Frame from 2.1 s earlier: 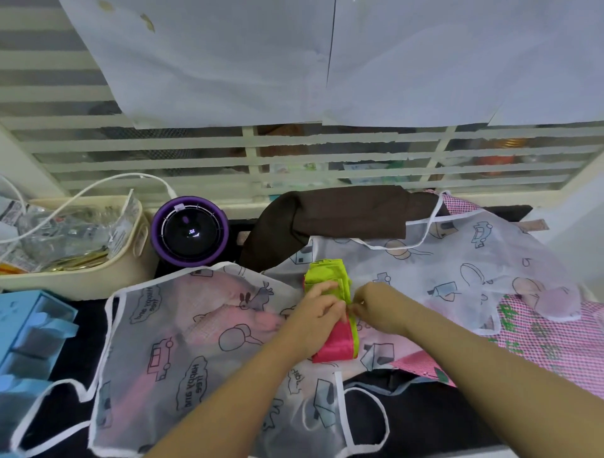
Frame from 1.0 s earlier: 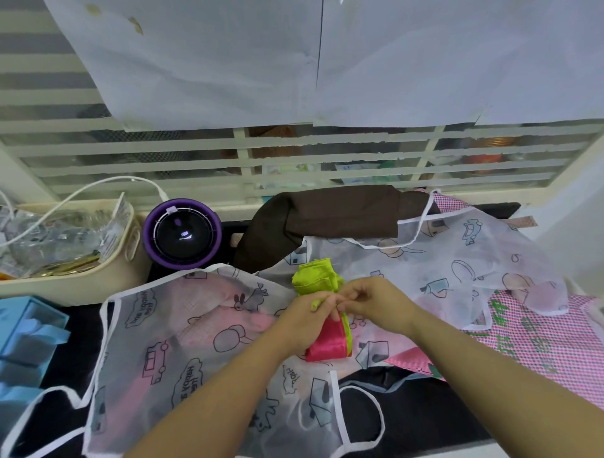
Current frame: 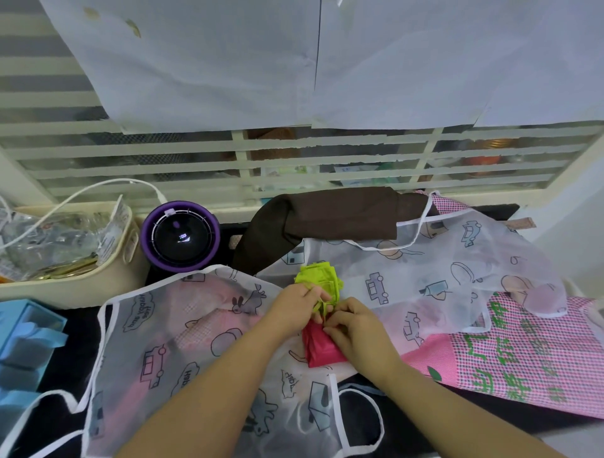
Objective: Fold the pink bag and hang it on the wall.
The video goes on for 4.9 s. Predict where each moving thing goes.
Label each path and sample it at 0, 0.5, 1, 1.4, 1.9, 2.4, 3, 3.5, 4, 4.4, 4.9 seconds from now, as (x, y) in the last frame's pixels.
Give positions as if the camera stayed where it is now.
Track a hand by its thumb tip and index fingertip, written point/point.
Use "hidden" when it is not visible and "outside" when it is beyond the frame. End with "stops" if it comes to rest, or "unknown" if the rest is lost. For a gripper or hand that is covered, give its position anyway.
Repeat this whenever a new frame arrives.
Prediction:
pink bag with green straps: (322, 314) (325, 313) (323, 318) (323, 318) (333, 319) (337, 325) stops
left hand: (316, 286)/(329, 301) (329, 333)/(337, 335) (304, 322)/(312, 313) (315, 321)/(312, 328) (326, 306)/(335, 314) (337, 313)/(344, 311) (340, 318)/(343, 322) (335, 310)/(332, 308) (325, 319)/(328, 318) (327, 314)/(331, 312) (328, 326)/(324, 328)
right hand: (326, 328)/(324, 329) (328, 297)/(328, 308) (348, 305)/(345, 316) (343, 298)/(340, 301) (350, 309)/(356, 311) (365, 307)/(360, 311) (340, 322)/(340, 318) (332, 315)/(336, 324) (334, 314)/(328, 313) (337, 313)/(340, 324) (349, 315)/(347, 318)

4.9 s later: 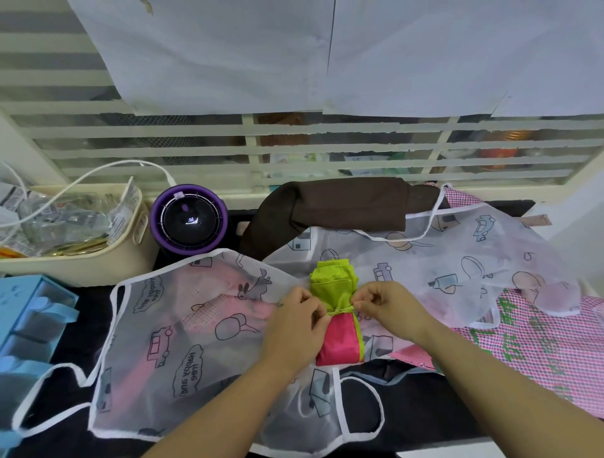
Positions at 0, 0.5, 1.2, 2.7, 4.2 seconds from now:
pink bag with green straps: (337, 313) (338, 312) (295, 244) hidden hidden
left hand: (332, 314)/(328, 316) (321, 307)/(306, 302) (288, 248)/(294, 226) unknown
right hand: (354, 305)/(352, 307) (357, 300)/(358, 289) (301, 191)/(283, 226) unknown

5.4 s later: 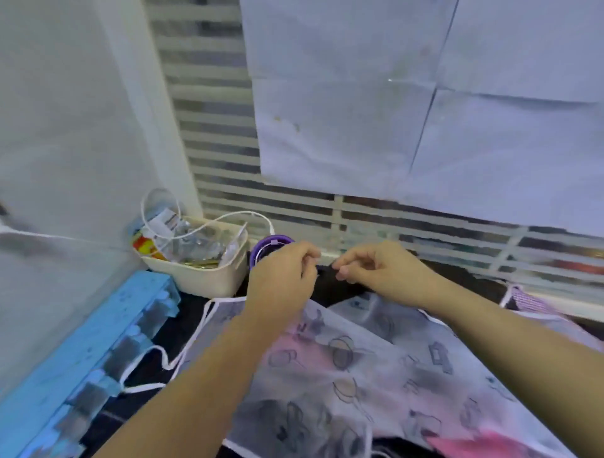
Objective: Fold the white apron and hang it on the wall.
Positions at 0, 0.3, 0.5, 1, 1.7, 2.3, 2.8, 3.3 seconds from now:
white printed apron: (359, 368) (359, 368) (359, 368) (367, 374) (411, 262) (397, 297) (397, 304) (487, 261)
left hand: (308, 255)/(317, 251) (350, 334)/(361, 313) (348, 331)/(356, 322) (350, 361)/(353, 358) (410, 242)/(419, 204) (315, 307)/(247, 288) (290, 304)/(290, 300) (386, 134)/(379, 111)
right hand: (341, 273)/(332, 273) (409, 364)/(402, 344) (418, 370)/(412, 351) (377, 317)/(384, 288) (603, 153)/(585, 171) (563, 255)/(559, 264) (531, 254)/(533, 274) outside

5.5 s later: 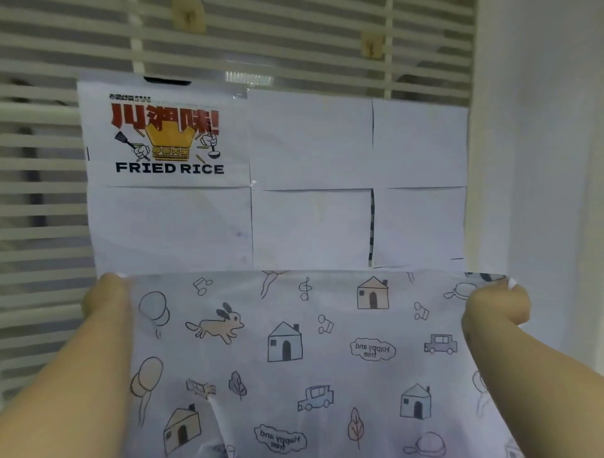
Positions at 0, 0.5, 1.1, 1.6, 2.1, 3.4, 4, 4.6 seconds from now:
white printed apron: hidden (291, 388) (258, 392) (241, 382) (268, 367) (297, 358) (294, 401) outside

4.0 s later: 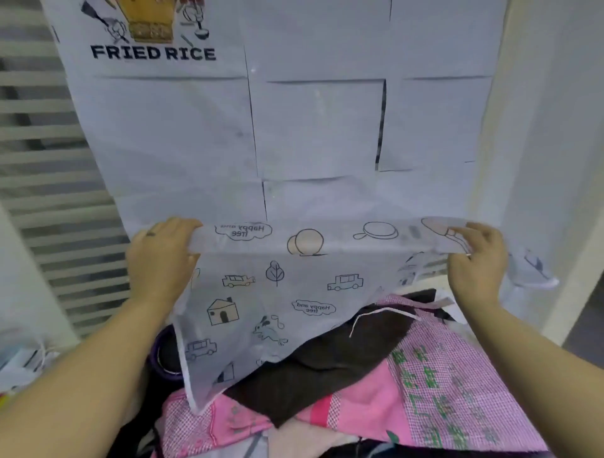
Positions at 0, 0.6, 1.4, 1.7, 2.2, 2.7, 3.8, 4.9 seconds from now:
white printed apron: (302, 279) (352, 405) outside (341, 457) (329, 432) (319, 389) (372, 421) (359, 399)
left hand: (187, 244)/(192, 225) (216, 447)/(238, 436) outside/(241, 453) (279, 415)/(259, 393) (266, 357)/(261, 365) (238, 307)/(244, 314) (322, 377)/(323, 388) (298, 364)/(296, 376)
right hand: (458, 255)/(449, 229) (492, 438)/(486, 433) (399, 429)/(390, 402) (364, 379)/(367, 368) (339, 340)/(338, 349) (316, 290)/(317, 298) (385, 304)/(397, 309) (370, 323)/(369, 325)

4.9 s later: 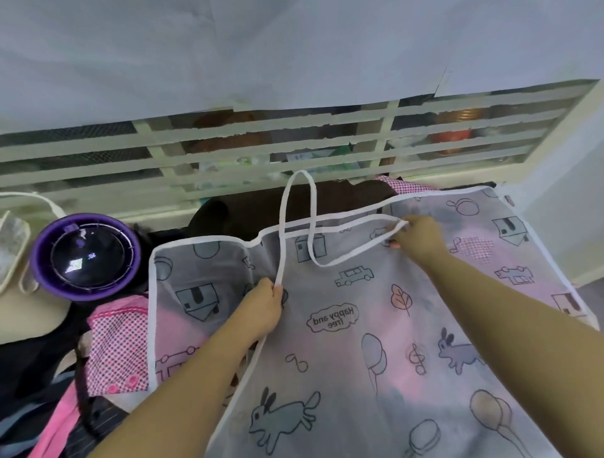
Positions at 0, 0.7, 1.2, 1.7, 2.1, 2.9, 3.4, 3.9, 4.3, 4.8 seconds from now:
white printed apron: (359, 330) (362, 363) (365, 370) (356, 404) (359, 411) (341, 426) (327, 395) (331, 393) (326, 403) (334, 377)
left hand: (278, 280)/(276, 293) (256, 379)/(248, 367) (224, 397)/(219, 381) outside outside outside outside outside/(151, 448) outside (140, 438)/(163, 379)
right hand: (393, 230)/(390, 231) (334, 304)/(350, 265) (323, 379)/(321, 341) (321, 381)/(321, 341) (326, 382)/(335, 347) (291, 393)/(303, 343) (290, 400)/(298, 345) (293, 395)/(300, 341) (296, 398)/(301, 343) (297, 398)/(301, 342)

